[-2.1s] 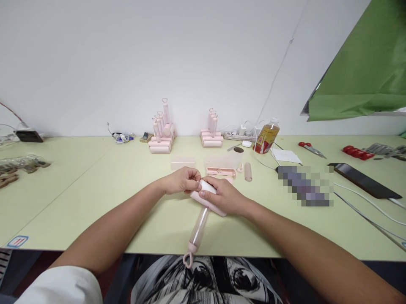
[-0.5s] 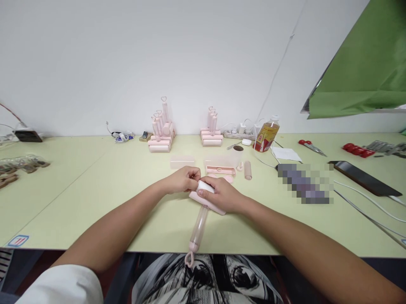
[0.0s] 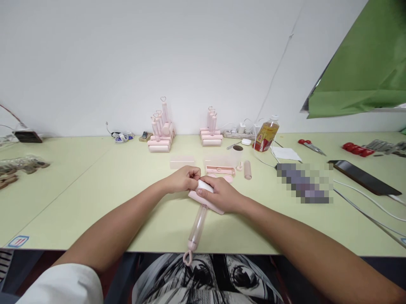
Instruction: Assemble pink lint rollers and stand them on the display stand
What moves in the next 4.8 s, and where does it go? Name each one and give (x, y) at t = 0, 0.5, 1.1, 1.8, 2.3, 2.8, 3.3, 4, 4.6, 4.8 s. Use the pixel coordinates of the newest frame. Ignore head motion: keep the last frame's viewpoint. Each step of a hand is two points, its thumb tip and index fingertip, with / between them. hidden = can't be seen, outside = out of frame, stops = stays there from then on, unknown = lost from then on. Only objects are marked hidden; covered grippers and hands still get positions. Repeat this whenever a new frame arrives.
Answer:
white adhesive roll: (206, 186) (206, 185) (206, 186) (222, 176) (215, 181) (216, 186) (215, 181) (214, 185) (214, 183) (219, 179)
pink roller head frame: (206, 202) (205, 202) (205, 201) (195, 187) (199, 189) stops
clear handle tube: (197, 227) (197, 227) (197, 226) (192, 208) stops
pink heart-loop handle cap: (188, 257) (188, 256) (187, 255) (189, 233) (186, 230) stops
pink round end cap: hidden hidden hidden hidden (205, 179) (206, 185) (206, 180) (205, 184) (201, 176) (196, 174)
left hand: (194, 187)/(194, 182) (195, 187)/(193, 181) (196, 185)/(193, 181) (185, 174)/(182, 173) (203, 185)/(206, 175) (204, 190)/(209, 182) (202, 187)/(211, 179) (205, 194)/(212, 179) (197, 177)/(206, 169) (193, 170)/(195, 167)
right hand: (197, 191)/(196, 188) (196, 190)/(195, 187) (197, 188)/(196, 186) (217, 164)/(216, 169) (207, 186)/(204, 181) (207, 192)/(203, 187) (206, 184)/(203, 181) (206, 190)/(201, 186) (207, 187)/(202, 182) (211, 176)/(208, 174)

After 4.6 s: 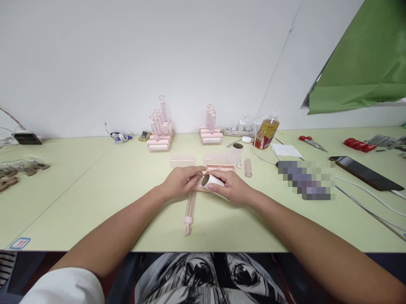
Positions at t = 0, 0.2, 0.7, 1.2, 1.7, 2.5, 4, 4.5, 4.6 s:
white adhesive roll: (214, 182) (219, 177) (221, 176) (222, 166) (216, 166) (209, 161) (181, 154) (158, 148) (158, 148)
pink round end cap: (200, 175) (196, 173) (187, 170) hidden hidden hidden (188, 174) stops
pink round end cap: hidden hidden hidden (211, 179) (204, 175) (190, 161) (177, 173) stops
left hand: (197, 176)/(206, 168) (193, 169)/(195, 166) (186, 164)/(188, 161) (211, 187)/(210, 174) (205, 180)/(208, 169) (189, 162)/(194, 156) (175, 149)/(171, 140) (161, 145)/(148, 133) (162, 146)/(149, 134)
right hand: (207, 185)/(203, 181) (211, 174)/(207, 173) (214, 169)/(211, 167) (229, 154)/(230, 157) (226, 156)/(227, 162) (218, 161)/(216, 164) (215, 171)/(209, 167) (207, 183)/(204, 180) (207, 183)/(203, 181)

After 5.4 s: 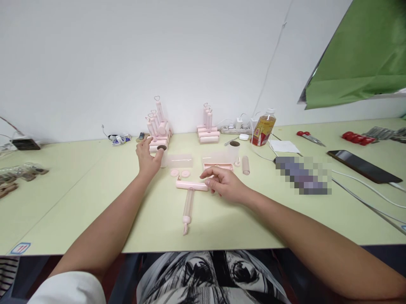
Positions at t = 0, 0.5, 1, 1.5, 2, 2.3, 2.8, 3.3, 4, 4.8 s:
pink roller head frame: (192, 185) (192, 185) (202, 188) (211, 177) (215, 184) (214, 184) (212, 184) (209, 181) (195, 177) (181, 166)
clear handle tube: (188, 205) (188, 205) (192, 200) (194, 176) (197, 179) (197, 181) (196, 182) (195, 181) (206, 176) (211, 175)
pink heart-loop handle cap: (185, 229) (185, 229) (179, 222) hidden hidden hidden hidden hidden hidden hidden
left hand: (161, 150)/(154, 139) (158, 148)/(152, 140) (195, 207)/(181, 208) (195, 182)/(191, 177) (201, 187)/(202, 180) (202, 190)/(201, 183) (201, 189)/(201, 183) (201, 188)/(202, 181) (195, 182)/(192, 177) (175, 173)/(163, 172)
right hand: (205, 182)/(202, 179) (205, 181)/(203, 179) (210, 172)/(209, 171) (212, 170)/(206, 173) (212, 180)/(203, 180) (211, 186)/(204, 189) (209, 184)/(208, 195) (208, 183)/(207, 191) (208, 179)/(206, 179) (207, 174)/(204, 171)

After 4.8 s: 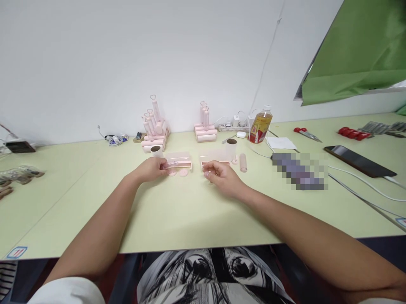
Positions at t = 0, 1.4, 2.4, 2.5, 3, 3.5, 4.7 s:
clear handle tube: (209, 173) (212, 180) (199, 176) (200, 176) (195, 181) (197, 175) (157, 164)
pink heart-loop handle cap: hidden (191, 182) (187, 170) (186, 172) (165, 173) hidden (174, 176)
left hand: (173, 172)/(161, 172) (200, 185)/(197, 189) (194, 175)/(194, 168) (193, 177)/(194, 172) (168, 183)/(167, 178) (187, 176)/(184, 167) (160, 153)/(150, 159)
right hand: (205, 172)/(202, 169) (207, 181)/(197, 180) (202, 189)/(200, 183) (201, 189)/(198, 184) (200, 190)/(201, 189) (199, 185)/(198, 183) (217, 164)/(219, 170)

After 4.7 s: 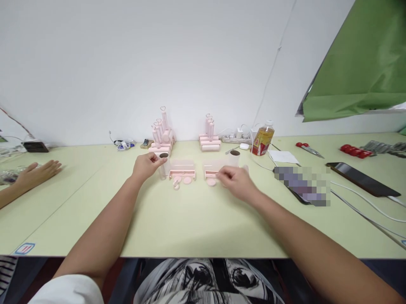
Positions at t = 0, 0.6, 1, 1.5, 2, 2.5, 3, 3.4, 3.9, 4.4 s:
white adhesive roll: (233, 159) (233, 159) (233, 159) (233, 159) (233, 159) (233, 160) (235, 156) (237, 151) (209, 193) (204, 186)
clear handle tube: hidden (249, 160) (252, 160) hidden hidden hidden hidden (234, 164) stops
left hand: (166, 159)/(156, 165) (155, 151)/(150, 162) (145, 150)/(148, 159) (147, 153)/(149, 160) (148, 153)/(150, 160) (148, 152)/(150, 159) (145, 151)/(149, 158) (146, 146)/(150, 152) (211, 201)/(216, 182) (208, 196)/(209, 181)
right hand: (221, 173)/(222, 179) (246, 165)/(249, 155) (245, 167)/(245, 164) (246, 168)/(244, 163) (244, 156)/(242, 148) (234, 160)/(231, 153) unknown

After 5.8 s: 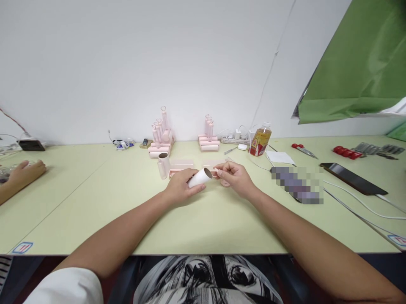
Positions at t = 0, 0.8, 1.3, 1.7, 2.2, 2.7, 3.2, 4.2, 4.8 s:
white adhesive roll: (200, 178) (200, 179) (201, 182) (201, 182) (200, 180) (198, 177) (199, 181) (197, 179) (197, 169)
pink round end cap: (215, 172) (211, 173) (211, 177) (210, 179) (208, 176) (206, 172) (201, 175) (190, 171) (179, 173)
pink round end cap: (225, 183) hidden hidden hidden hidden hidden hidden (218, 187) (220, 168)
left hand: (204, 186)/(203, 176) (205, 187)/(202, 180) (207, 191)/(204, 183) (207, 191)/(204, 182) (205, 188)/(203, 179) (204, 185)/(201, 175) (203, 189)/(202, 172) (196, 177)/(189, 168) (193, 171)/(182, 168)
right hand: (217, 171)/(226, 176) (212, 180)/(217, 182) (211, 183)/(215, 182) (212, 183)/(212, 180) (213, 180)/(212, 167) (216, 178)/(211, 166) (213, 184)/(205, 171) (219, 191)/(216, 189) (221, 167)/(226, 172)

